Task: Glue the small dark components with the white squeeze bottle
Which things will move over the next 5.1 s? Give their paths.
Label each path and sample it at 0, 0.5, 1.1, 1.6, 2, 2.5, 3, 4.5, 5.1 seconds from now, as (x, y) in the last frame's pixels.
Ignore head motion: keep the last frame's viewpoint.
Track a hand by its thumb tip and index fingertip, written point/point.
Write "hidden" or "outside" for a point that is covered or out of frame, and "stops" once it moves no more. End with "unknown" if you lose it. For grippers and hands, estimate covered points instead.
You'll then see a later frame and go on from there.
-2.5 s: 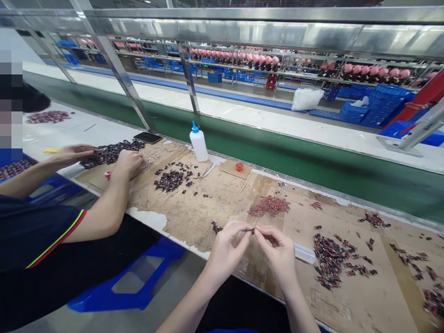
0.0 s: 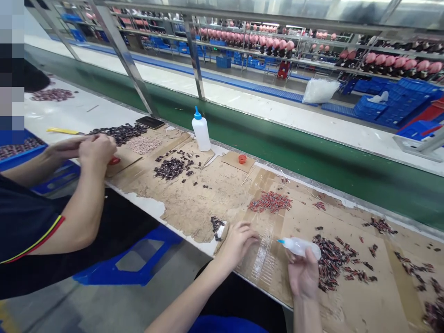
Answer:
small white squeeze bottle with blue nozzle: (301, 247) (282, 242) (281, 240) (280, 240) (289, 244) (296, 238) stops
small dark component: (259, 240) (254, 239) (254, 239) (254, 239) (254, 239) (249, 236) (248, 232) (253, 238) hidden
left hand: (257, 239)/(261, 242) (250, 239)/(256, 235) (248, 238)/(255, 240) (249, 239)/(255, 239) (249, 238)/(255, 239) (245, 236)/(252, 237) (244, 232)/(248, 231) (251, 240)/(256, 239) (211, 214)/(218, 215)
right hand: (306, 244)/(295, 242) (277, 237)/(273, 241) (275, 236)/(273, 241) (274, 237)/(271, 241) (285, 239)/(283, 241) (266, 211)/(263, 211) (265, 209)/(263, 211) (256, 239)/(250, 236) (317, 246)/(322, 237)

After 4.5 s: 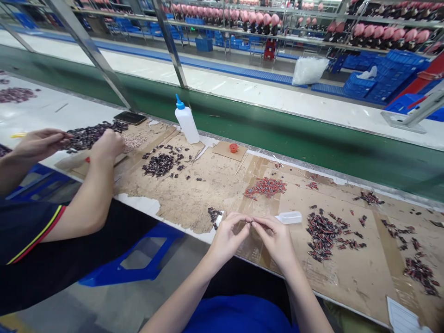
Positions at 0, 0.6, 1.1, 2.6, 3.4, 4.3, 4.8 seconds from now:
small white squeeze bottle with blue nozzle: (289, 218) (289, 218) (289, 217) (274, 220) (288, 221) (292, 222) (292, 222)
small dark component: hidden hidden (241, 214) (250, 221) (250, 222) (247, 215) (251, 217)
tiny red piece: hidden hidden hidden hidden hidden (253, 206) (252, 216)
left hand: (249, 224)/(254, 223) (208, 205)/(215, 205) (235, 215)/(240, 216) (247, 224)/(252, 220) (245, 224)/(253, 224) (243, 218)/(248, 216) (250, 220)/(254, 219)
right hand: (254, 223)/(248, 221) (312, 222)/(316, 214) (283, 224)/(287, 217) (273, 216)/(275, 221) (290, 215)/(300, 212) (253, 207)/(253, 205) (250, 218)/(254, 217)

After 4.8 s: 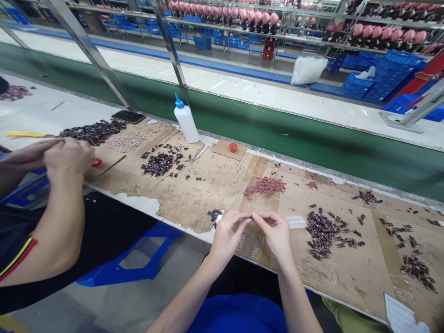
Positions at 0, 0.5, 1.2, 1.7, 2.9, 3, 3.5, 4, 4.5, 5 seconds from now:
small white squeeze bottle with blue nozzle: (295, 222) (295, 222) (295, 222) (295, 222) (276, 221) (275, 221) (274, 221) (273, 222) (286, 221) (285, 213)
small dark component: (251, 216) (254, 218) (262, 219) hidden hidden hidden hidden hidden hidden hidden
small dark component: hidden hidden hidden hidden (251, 222) (251, 222) (251, 222) (251, 221) (251, 222) (240, 212)
tiny red piece: (253, 216) (254, 218) (262, 219) hidden hidden hidden hidden hidden hidden hidden
left hand: (250, 219)/(254, 219) (253, 221)/(257, 219) (261, 224)/(263, 218) (213, 209)/(219, 210) (247, 223)/(253, 218) (248, 223)/(252, 217) (248, 223)/(252, 218) (247, 223)/(251, 219) (247, 223)/(251, 223) (236, 214)/(241, 212)
right hand: (250, 217)/(254, 216) (254, 218)/(256, 217) (266, 221)/(261, 218) (292, 226)/(292, 213) (274, 216)/(272, 225) (272, 216)/(270, 225) (270, 216)/(268, 223) (270, 216)/(267, 224) (283, 216)/(293, 213) (249, 198)/(249, 200)

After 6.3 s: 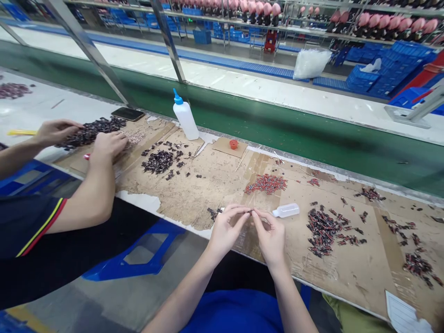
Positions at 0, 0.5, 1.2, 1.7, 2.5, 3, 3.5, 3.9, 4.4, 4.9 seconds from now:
small white squeeze bottle with blue nozzle: (287, 211) (287, 211) (287, 211) (289, 207) (277, 219) (272, 219) (275, 219) (274, 220) (294, 224) (297, 225)
small dark component: (250, 212) (255, 217) (321, 218) hidden hidden hidden hidden hidden hidden hidden
small dark component: hidden hidden hidden (237, 211) (252, 223) stops
tiny red piece: (252, 211) (255, 217) (321, 218) hidden hidden hidden hidden hidden hidden hidden
left hand: (248, 214)/(252, 211) (252, 218)/(257, 217) (219, 209)/(230, 210) (234, 211)/(239, 213) (248, 226)/(252, 220) (249, 225)/(252, 222) (248, 224)/(251, 223) (248, 225)/(251, 224) (248, 224)/(252, 223) (245, 221)/(251, 222)
right hand: (252, 214)/(248, 211) (258, 219)/(258, 210) (319, 220)/(321, 217) (279, 209)/(284, 203) (275, 214)/(275, 222) (269, 215)/(269, 224) (271, 215)/(271, 223) (270, 215)/(269, 223) (291, 217)/(297, 216) (259, 191)/(258, 188)

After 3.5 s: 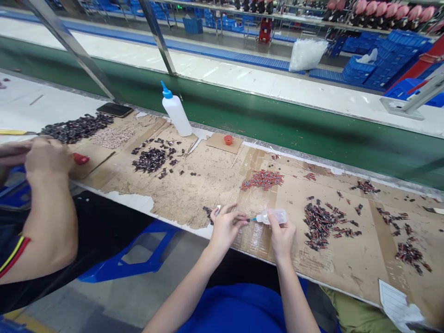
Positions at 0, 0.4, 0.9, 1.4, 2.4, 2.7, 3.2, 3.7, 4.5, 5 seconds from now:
small white squeeze bottle with blue nozzle: (271, 216) (270, 217) (291, 221) stops
small dark component: (248, 219) (248, 220) (248, 219) (247, 217) (244, 211) (249, 216) (251, 220) (254, 221) (257, 223) (256, 226)
tiny red piece: hidden hidden hidden hidden (253, 201) (252, 215) (252, 220) (255, 221) (257, 223) (257, 226)
left hand: (246, 221)/(248, 219) (245, 222)/(249, 221) (245, 220)/(250, 219) (243, 218)/(248, 218) (242, 212)/(244, 210) (247, 218)/(249, 214) (250, 221)/(252, 218) (251, 225)/(255, 223) (253, 229)/(258, 227) (253, 227)/(256, 228)
right hand: (268, 212)/(268, 219) (267, 211)/(267, 218) (288, 212)/(294, 211) (255, 187)/(255, 184) (254, 202)/(251, 203) (257, 213)/(252, 216) (263, 222)/(251, 221) (266, 229)/(253, 223) (259, 226)/(256, 223) (259, 231)/(253, 228)

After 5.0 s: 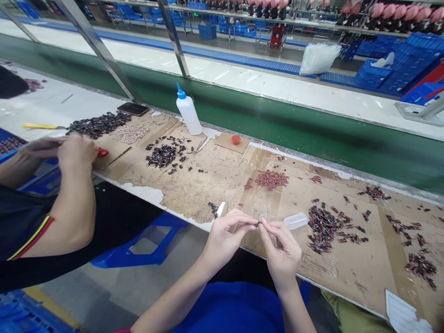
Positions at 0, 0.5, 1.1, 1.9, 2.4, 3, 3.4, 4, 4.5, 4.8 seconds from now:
small white squeeze bottle with blue nozzle: (295, 221) (295, 221) (295, 221) (292, 221) (294, 218) (272, 217) (270, 216) (270, 217) (282, 217) (286, 216)
small dark component: hidden hidden hidden hidden (251, 218) (250, 219) (250, 219) (250, 220) (248, 219) (235, 213)
left hand: (256, 223)/(259, 224) (256, 221)/(260, 221) (256, 224)/(261, 224) (212, 206)/(220, 206) (250, 219)/(252, 218) (245, 221)/(250, 219) (245, 221)/(249, 219) (245, 221)/(249, 218) (243, 220)/(250, 221) (229, 212)/(236, 214)
right hand: (261, 228)/(256, 224) (261, 227)/(256, 221) (262, 225)/(259, 227) (289, 213)/(300, 214) (294, 210)/(291, 216) (271, 211)/(268, 219) (268, 211)/(267, 219) (268, 211)/(267, 219) (285, 209)/(301, 209) (252, 200)/(253, 197)

